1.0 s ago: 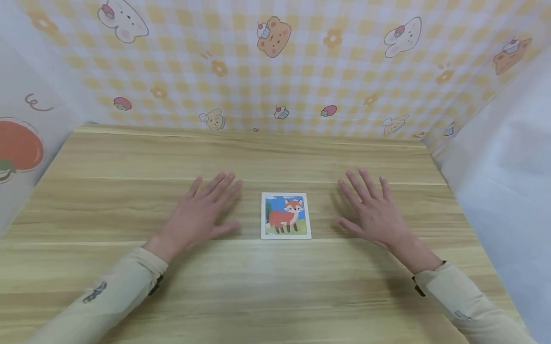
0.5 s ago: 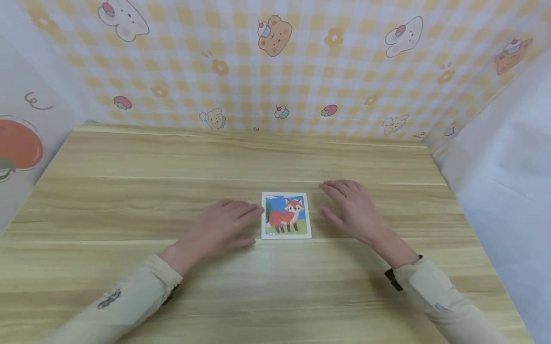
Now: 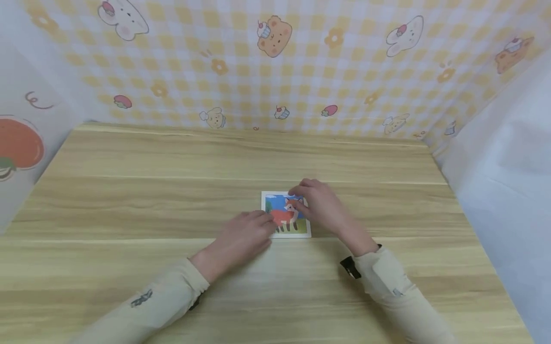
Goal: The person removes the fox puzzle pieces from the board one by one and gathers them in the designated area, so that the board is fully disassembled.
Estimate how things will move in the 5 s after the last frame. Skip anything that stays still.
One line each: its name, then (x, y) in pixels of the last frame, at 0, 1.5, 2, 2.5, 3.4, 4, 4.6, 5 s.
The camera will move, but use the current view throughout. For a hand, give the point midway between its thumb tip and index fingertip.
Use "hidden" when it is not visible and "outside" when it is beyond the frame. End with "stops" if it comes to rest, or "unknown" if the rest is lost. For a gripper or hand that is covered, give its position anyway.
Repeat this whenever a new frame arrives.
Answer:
blue sky and green treetop puzzle piece: (272, 202) (272, 202) (273, 203) (272, 203) (273, 202) (273, 202) (277, 199) (299, 191)
right hand: (288, 200) (273, 200) (272, 201) (272, 202) (272, 202) (272, 202) (276, 199) (298, 192)

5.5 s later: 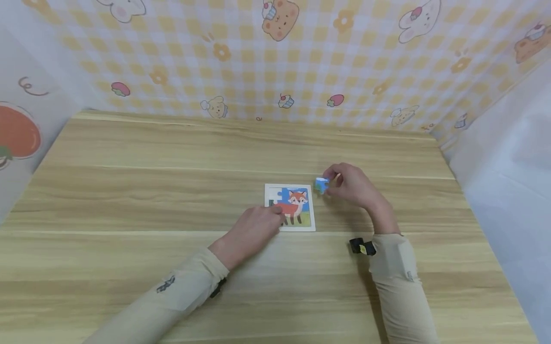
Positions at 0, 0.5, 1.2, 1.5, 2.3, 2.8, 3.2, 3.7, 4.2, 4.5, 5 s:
right hand: (323, 187) (321, 191) (317, 192) (319, 189) (299, 190) (278, 196) (278, 196) (280, 196) (286, 194) stops

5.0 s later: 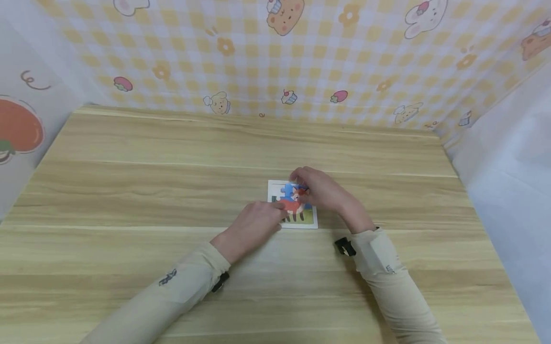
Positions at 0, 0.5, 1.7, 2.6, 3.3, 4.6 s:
blue sky and fox ear puzzle piece: (290, 190) (291, 190) (292, 191) (334, 178) (341, 184) (340, 187)
right hand: (291, 192) (292, 191) (295, 189) (339, 179) (348, 183) (346, 187)

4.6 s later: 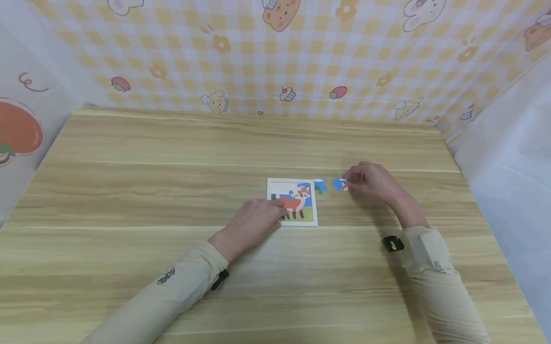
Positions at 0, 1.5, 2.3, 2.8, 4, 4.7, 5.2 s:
right hand: (346, 185) (323, 182) (298, 190) (300, 190) (308, 185) stops

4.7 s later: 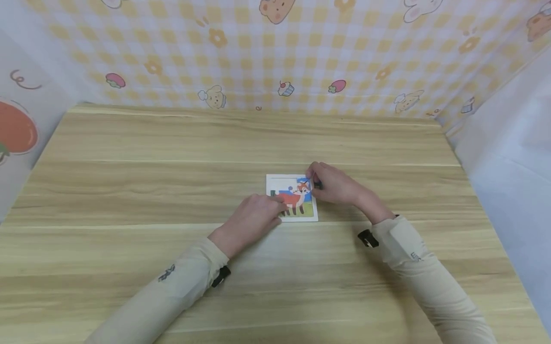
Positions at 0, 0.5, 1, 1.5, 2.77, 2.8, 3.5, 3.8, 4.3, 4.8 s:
fox face corner puzzle piece: (304, 184) (304, 183) (304, 183) (304, 183) (305, 183) (305, 183) (325, 177) (340, 174) (360, 177) (359, 181)
right hand: (308, 185) (307, 185) (306, 185) (306, 185) (307, 184) (307, 184) (330, 177) (344, 175) (365, 179) (364, 183)

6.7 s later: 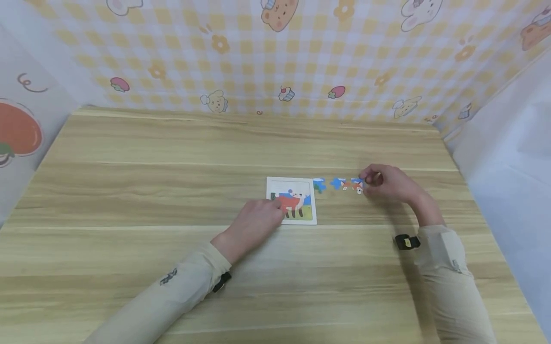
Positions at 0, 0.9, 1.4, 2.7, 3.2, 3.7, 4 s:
right hand: (362, 186) (294, 193) (278, 201) stops

